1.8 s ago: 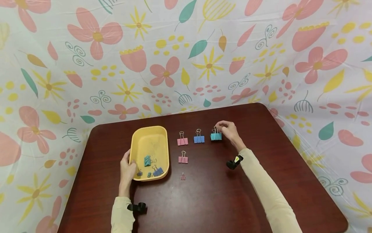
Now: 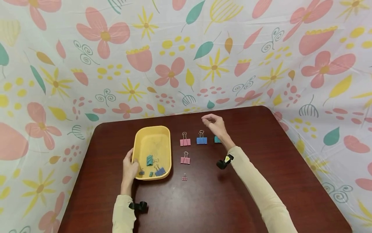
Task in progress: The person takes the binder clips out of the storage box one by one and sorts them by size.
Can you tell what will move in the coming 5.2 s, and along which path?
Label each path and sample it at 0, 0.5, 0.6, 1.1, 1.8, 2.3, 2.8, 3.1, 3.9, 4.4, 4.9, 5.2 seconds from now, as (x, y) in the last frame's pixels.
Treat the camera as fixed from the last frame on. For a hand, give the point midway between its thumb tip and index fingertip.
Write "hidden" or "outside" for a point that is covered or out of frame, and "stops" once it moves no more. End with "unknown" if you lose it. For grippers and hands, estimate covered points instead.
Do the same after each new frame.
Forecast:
medium teal binder clip: (150, 161) (150, 161) (150, 161) (150, 161) (150, 161) (150, 161) (150, 161) (149, 160) (148, 156) (152, 150) (163, 141) (175, 139)
right hand: (209, 119) (191, 123) (187, 124) (169, 134) (156, 148) (154, 156) (156, 158) (157, 157) (154, 149) (157, 143) (169, 132) (180, 130)

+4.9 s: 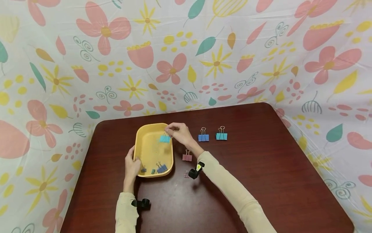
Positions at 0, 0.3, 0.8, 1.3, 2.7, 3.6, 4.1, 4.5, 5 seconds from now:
medium teal binder clip: (165, 138) (176, 136) (193, 136) (206, 142) (224, 155) stops
right hand: (171, 130) (182, 128) (198, 127) (211, 134) (227, 145) (203, 133) (182, 133) (168, 138) (157, 150)

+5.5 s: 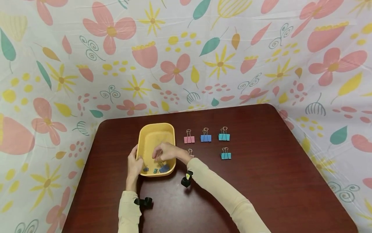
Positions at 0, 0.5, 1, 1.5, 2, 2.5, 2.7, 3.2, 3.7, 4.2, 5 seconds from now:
medium blue binder clip: (164, 168) (164, 169) (158, 166) (160, 152) (173, 143) (189, 143) (196, 144) (204, 150) (207, 154) stops
right hand: (161, 159) (166, 165) (160, 161) (164, 145) (177, 135) (192, 135) (199, 136) (208, 143) (211, 147) (210, 148) (198, 137)

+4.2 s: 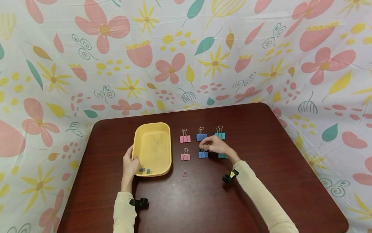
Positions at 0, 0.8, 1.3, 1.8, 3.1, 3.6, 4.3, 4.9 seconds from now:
small blue binder clip: (142, 170) (142, 170) (142, 170) (142, 170) hidden (148, 152) (162, 143) (174, 144)
right hand: (206, 147) (193, 136) (174, 138) (155, 148) (148, 168) (154, 149) (168, 139) (179, 141)

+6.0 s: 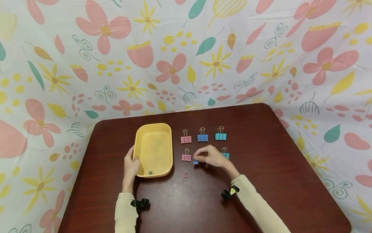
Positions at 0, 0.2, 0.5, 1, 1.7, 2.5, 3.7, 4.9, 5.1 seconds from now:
small blue binder clip: (196, 162) (199, 166) (202, 168) (203, 169) stops
right hand: (201, 158) (203, 161) (206, 164) (208, 166) (208, 167) (196, 154) (155, 160) (156, 173) (155, 170)

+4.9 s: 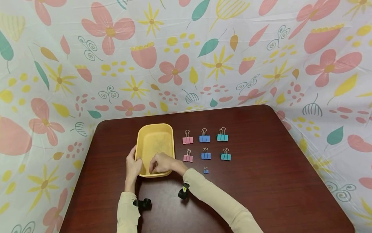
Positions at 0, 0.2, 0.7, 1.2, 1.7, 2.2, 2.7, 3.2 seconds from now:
small teal binder clip: (150, 172) (150, 171) (146, 166) (155, 158) (172, 150) (192, 152) (208, 158) (218, 167)
right hand: (158, 173) (157, 170) (154, 164) (160, 155) (177, 147) (197, 148) (212, 155) (223, 163)

